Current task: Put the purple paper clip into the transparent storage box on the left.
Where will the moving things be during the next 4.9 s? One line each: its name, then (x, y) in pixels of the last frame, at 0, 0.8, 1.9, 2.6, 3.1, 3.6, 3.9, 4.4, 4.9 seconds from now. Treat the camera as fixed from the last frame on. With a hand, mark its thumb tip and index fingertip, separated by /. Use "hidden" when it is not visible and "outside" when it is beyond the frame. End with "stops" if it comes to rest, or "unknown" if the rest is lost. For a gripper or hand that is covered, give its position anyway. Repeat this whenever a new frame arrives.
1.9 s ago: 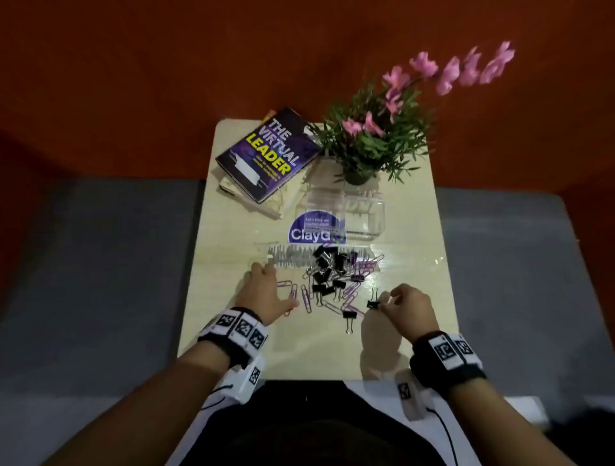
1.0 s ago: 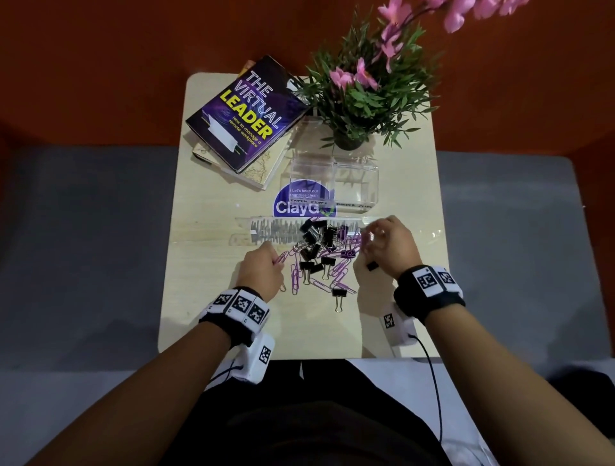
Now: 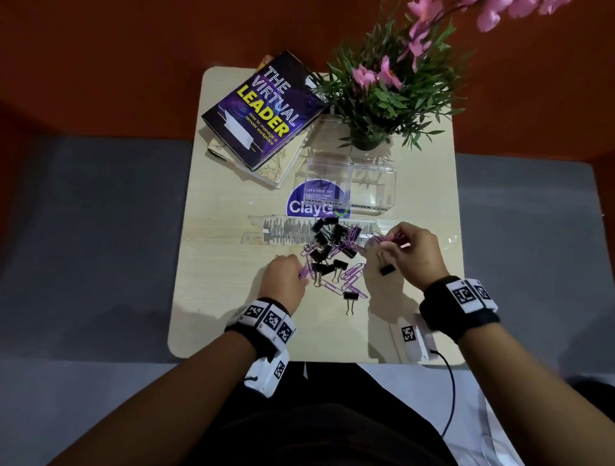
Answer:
purple paper clip: (304, 273) (340, 167) hidden hidden hidden hidden hidden hidden hidden
purple paper clip: (354, 273) (354, 273) (354, 273) (352, 272) (355, 270) (340, 180) hidden hidden hidden
left hand: (305, 274)/(299, 271) (337, 175)/(337, 178) (284, 272)/(283, 257) (272, 243)/(271, 247) (273, 232)/(282, 238) (288, 259)/(277, 261) (315, 160)/(304, 167) (332, 198)/(329, 199) (332, 218)/(323, 221)
right hand: (385, 244)/(388, 245) (375, 228)/(366, 225) (361, 265)/(366, 266) (364, 280)/(357, 271) (360, 276)/(362, 273) (344, 185)/(344, 186) (343, 185)/(329, 177) (350, 237)/(358, 244) (368, 243)/(372, 242)

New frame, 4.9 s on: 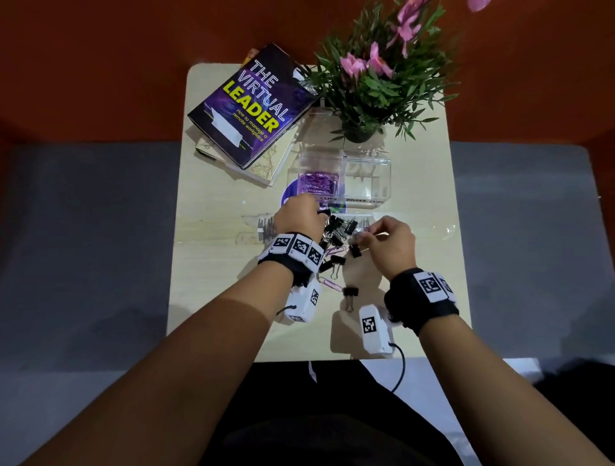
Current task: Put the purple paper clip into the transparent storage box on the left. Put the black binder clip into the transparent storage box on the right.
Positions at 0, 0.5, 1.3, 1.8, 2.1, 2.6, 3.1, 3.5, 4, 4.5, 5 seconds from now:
purple paper clip: hidden hidden (294, 255) (292, 254) (296, 229) (303, 180) hidden hidden hidden hidden hidden
black binder clip: (350, 292) (350, 292) (350, 292) (350, 292) (350, 292) (350, 292) (350, 292) (350, 292) (356, 290) (354, 248) (396, 200)
bunch of black binder clips: hidden hidden hidden hidden hidden hidden hidden hidden (322, 252) (320, 239) (369, 163)
left hand: (327, 213)/(318, 217) (306, 222)/(306, 228) (285, 214)/(285, 213) (296, 259)/(292, 250) (290, 246)/(290, 241) (296, 181)/(300, 178) (279, 191)/(287, 185) (321, 278)/(309, 225) (329, 269)/(324, 229) (320, 246)/(318, 240) (370, 165)/(369, 157)
right hand: (366, 237)/(369, 236) (338, 262)/(339, 249) (359, 242)/(354, 242) (331, 275)/(331, 275) (354, 259)/(355, 261) (307, 261)/(316, 262) (327, 222)/(324, 222) (325, 179)/(313, 169) (347, 304)/(367, 250) (347, 254)/(348, 247) (382, 204)/(389, 200)

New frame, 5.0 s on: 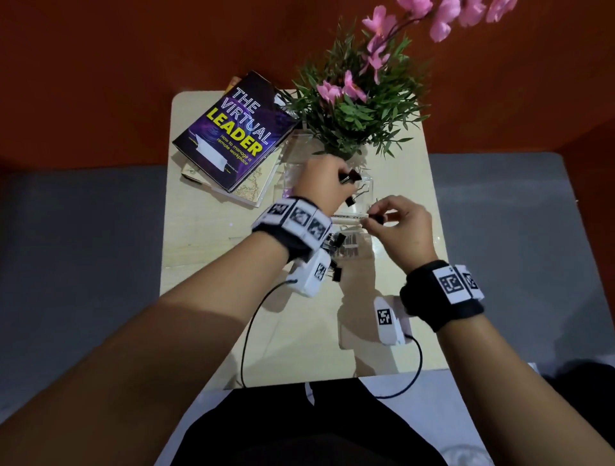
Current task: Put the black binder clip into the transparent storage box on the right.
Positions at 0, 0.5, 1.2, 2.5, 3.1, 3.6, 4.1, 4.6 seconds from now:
black binder clip: (377, 219) (353, 199) hidden hidden hidden hidden hidden hidden
bunch of black binder clips: (351, 183) (350, 191) (350, 202) hidden hidden hidden hidden hidden
bunch of black binder clips: (336, 241) (336, 241) (334, 252) (346, 200) (347, 201) (347, 201) hidden hidden
black binder clip: hidden hidden hidden (326, 273) (326, 273) (327, 272) (385, 229) (350, 206)
black binder clip: hidden hidden hidden (339, 241) (371, 254) hidden hidden hidden
transparent two-compartment storage box: (329, 190) (329, 190) (329, 190) (329, 190) (329, 190) (329, 190) (329, 190) (318, 205)
left hand: (351, 184)/(351, 177) (329, 201)/(333, 183) (326, 267)/(316, 241) (309, 257)/(318, 243) (286, 244)/(290, 241) (323, 250)/(309, 255) (344, 194)/(351, 183) (302, 220)/(299, 209)
right hand: (365, 221)/(371, 218) (344, 207)/(347, 196) (333, 282)/(328, 242) (364, 213)/(346, 203) (362, 254)/(367, 255) (316, 281)/(330, 270) (376, 232)/(391, 231) (344, 212)/(344, 196)

